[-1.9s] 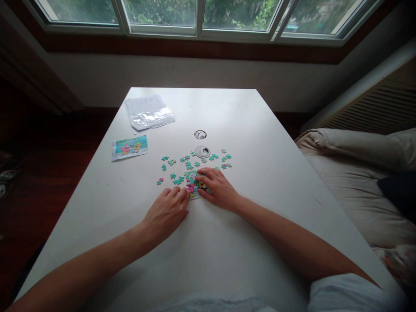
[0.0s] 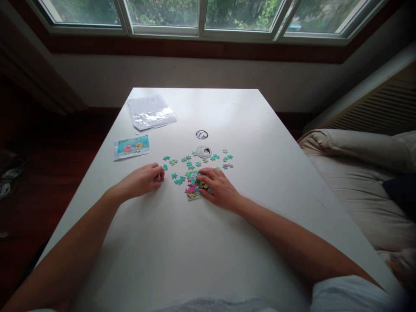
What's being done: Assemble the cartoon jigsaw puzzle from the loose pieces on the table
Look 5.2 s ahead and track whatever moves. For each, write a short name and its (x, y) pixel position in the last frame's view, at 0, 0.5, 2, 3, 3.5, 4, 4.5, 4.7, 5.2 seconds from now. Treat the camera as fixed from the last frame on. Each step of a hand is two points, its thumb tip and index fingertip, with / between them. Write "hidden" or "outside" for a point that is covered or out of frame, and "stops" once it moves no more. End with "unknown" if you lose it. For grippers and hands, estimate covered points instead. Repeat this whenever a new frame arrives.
pink and teal puzzle piece: (159, 178) (161, 179) (158, 182) (169, 182) (170, 181) (172, 182) (178, 186) (181, 185) (187, 183)
left hand: (159, 183)/(161, 181) (161, 183)/(165, 180) (161, 188)/(161, 186) (168, 178)/(171, 179) (170, 184)/(166, 185) (172, 184)/(169, 183) (175, 189)/(177, 185) (179, 188)/(180, 184) (183, 186)/(184, 182)

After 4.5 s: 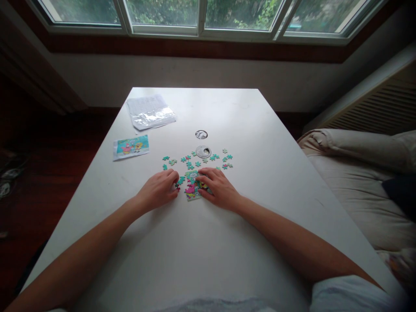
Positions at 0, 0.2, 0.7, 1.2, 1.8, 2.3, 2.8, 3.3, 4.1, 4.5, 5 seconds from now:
pink and teal puzzle piece: (177, 186) (181, 185) (186, 183) (188, 183) (188, 184) (188, 185) (189, 184) hidden hidden hidden hidden
left hand: (175, 189)/(176, 185) (179, 188)/(180, 184) (182, 186)/(183, 182) (185, 186)/(185, 182) (187, 186)/(186, 186) (186, 185)/(186, 186) (186, 186)/(188, 187) (182, 192)/(188, 191) (181, 198)/(189, 194) (182, 197)/(191, 193) (184, 189)/(184, 189)

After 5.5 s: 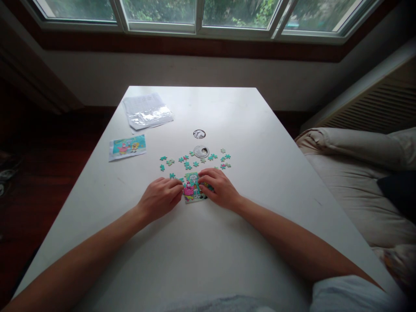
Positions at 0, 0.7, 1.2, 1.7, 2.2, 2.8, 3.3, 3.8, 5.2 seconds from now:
teal puzzle piece with pink tip: (186, 157) (186, 157) (186, 157) (186, 157) (186, 157) (187, 159) (186, 160) (186, 166) (186, 177)
left hand: (182, 192)/(184, 191) (183, 197)/(191, 194) (182, 196)/(190, 194) (182, 196)/(190, 194) (184, 198)/(190, 194) (184, 195)/(190, 193) (183, 195)/(190, 192) (182, 195)/(186, 193) (185, 199)/(189, 195)
right hand: (201, 186)/(198, 185) (204, 181)/(202, 181) (224, 167)/(223, 164) (223, 167)/(222, 166) (194, 159)/(191, 158) (188, 160)/(188, 158) (189, 159)/(186, 160) (189, 161)/(183, 164) (192, 176)/(186, 177)

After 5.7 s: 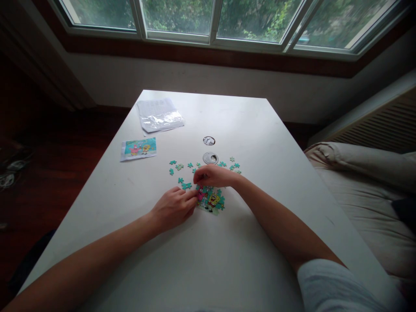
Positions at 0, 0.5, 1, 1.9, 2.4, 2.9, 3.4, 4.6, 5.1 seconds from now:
pink-patterned puzzle piece: hidden hidden hidden (230, 174) (230, 174) (230, 175) (230, 176) (195, 186) (196, 186)
left hand: (194, 204)/(196, 203) (194, 204)/(196, 202) (194, 205)/(196, 203) (198, 217)/(206, 209) (201, 225)/(207, 217) (201, 225)/(208, 217) (202, 224)/(208, 216) (201, 219)/(207, 214) (201, 220)/(207, 214)
right hand: (201, 184)/(196, 185) (200, 183)/(197, 186) (200, 185)/(201, 183) (231, 179)/(228, 176) (231, 178)/(229, 176) (230, 179)/(228, 176) (232, 179)/(230, 177) (197, 185)/(194, 186) (198, 186)/(196, 185)

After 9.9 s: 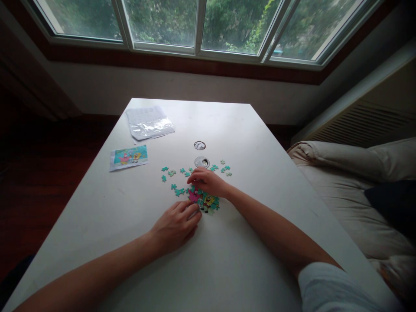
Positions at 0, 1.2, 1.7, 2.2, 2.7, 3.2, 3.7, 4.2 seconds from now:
left hand: (194, 224)/(201, 218) (195, 224)/(201, 217) (193, 218)/(196, 216) (178, 195)/(182, 190) (186, 207)/(195, 200) (187, 205)/(191, 202) (186, 203)/(188, 201) (171, 184)/(174, 187)
right hand: (193, 182)/(188, 185) (192, 194)/(192, 195) (192, 195)/(192, 197) (213, 164)/(207, 168) (225, 160)/(222, 160) (218, 187)/(222, 184) (215, 178)/(209, 175) (212, 179)/(210, 177)

